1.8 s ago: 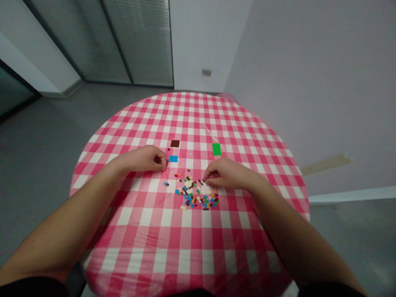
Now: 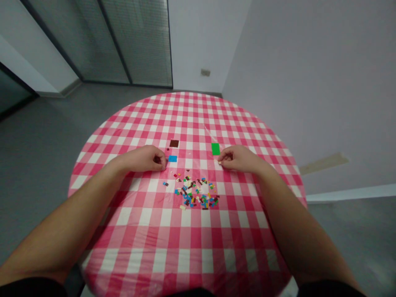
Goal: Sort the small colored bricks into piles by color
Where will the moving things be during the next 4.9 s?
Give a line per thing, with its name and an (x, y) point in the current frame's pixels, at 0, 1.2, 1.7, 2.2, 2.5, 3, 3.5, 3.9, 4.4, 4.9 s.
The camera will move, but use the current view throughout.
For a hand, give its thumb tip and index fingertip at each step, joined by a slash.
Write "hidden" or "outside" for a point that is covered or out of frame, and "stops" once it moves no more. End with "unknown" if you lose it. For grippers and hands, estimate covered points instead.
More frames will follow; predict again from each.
right hand: (224, 164)/(219, 164) (217, 159)/(215, 161) (216, 161)/(214, 161) (219, 163)/(217, 163) stops

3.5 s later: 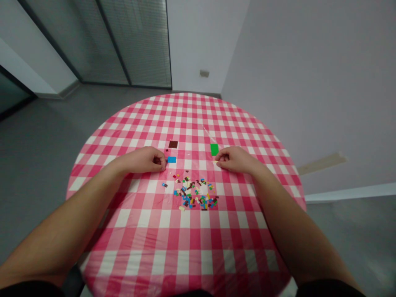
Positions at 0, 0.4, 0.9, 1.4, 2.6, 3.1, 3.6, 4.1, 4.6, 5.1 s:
right hand: (219, 164)/(215, 162) (223, 165)/(220, 165) (222, 164)/(219, 165) (221, 163)/(219, 165) (214, 162)/(211, 160) (215, 161)/(214, 162) (203, 182)/(199, 186) (203, 189)/(196, 195) (204, 183)/(202, 188) (225, 164)/(226, 170)

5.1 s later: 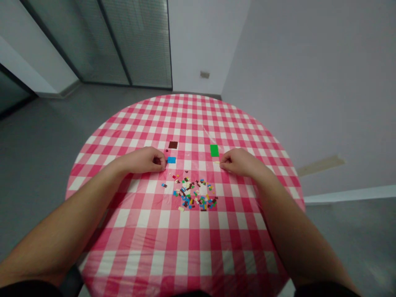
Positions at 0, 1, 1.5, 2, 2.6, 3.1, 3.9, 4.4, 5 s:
small cream flat brick: hidden hidden hidden hidden (196, 192) (204, 174) (220, 161) stops
right hand: (225, 165)/(225, 170) (199, 189)/(193, 193) (202, 190)/(198, 197) (203, 191)/(199, 197) (203, 189)/(201, 197) (209, 176)/(205, 179) (225, 161)/(223, 163) (223, 164)/(223, 168) (219, 161)/(222, 167)

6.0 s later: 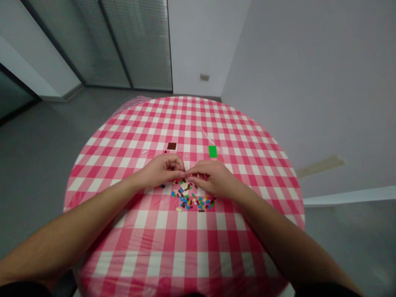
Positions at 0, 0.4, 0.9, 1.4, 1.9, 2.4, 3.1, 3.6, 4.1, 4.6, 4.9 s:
left hand: (185, 175)/(182, 174) (187, 179)/(179, 174) (186, 173)/(178, 173) (183, 171)/(178, 172) (186, 178)/(189, 179) (186, 181)/(186, 186) (185, 175)/(185, 179) (187, 171)/(186, 173) stops
right hand: (189, 177)/(185, 177) (186, 178)/(184, 179) (212, 159)/(209, 160) (229, 161)/(227, 165) (222, 160)/(221, 164) (219, 157)/(220, 161) (214, 160)/(215, 163) (206, 164)/(203, 164) (190, 173)/(189, 171) (191, 171)/(188, 171) (190, 173)/(190, 175)

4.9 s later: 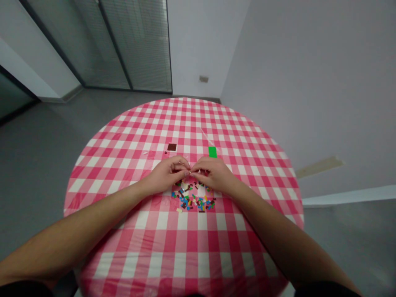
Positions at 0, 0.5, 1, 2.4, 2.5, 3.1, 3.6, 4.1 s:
tiny beige brick: (189, 172) (188, 169) (189, 171) (187, 169) (187, 169) (188, 172) (189, 174) (219, 150)
right hand: (191, 173)/(190, 176) (226, 162)/(225, 166) (222, 163)/(222, 167) (217, 160)/(218, 165) (216, 160)/(218, 164) (193, 174)/(187, 173) (191, 174)/(187, 175) (221, 149)/(219, 149)

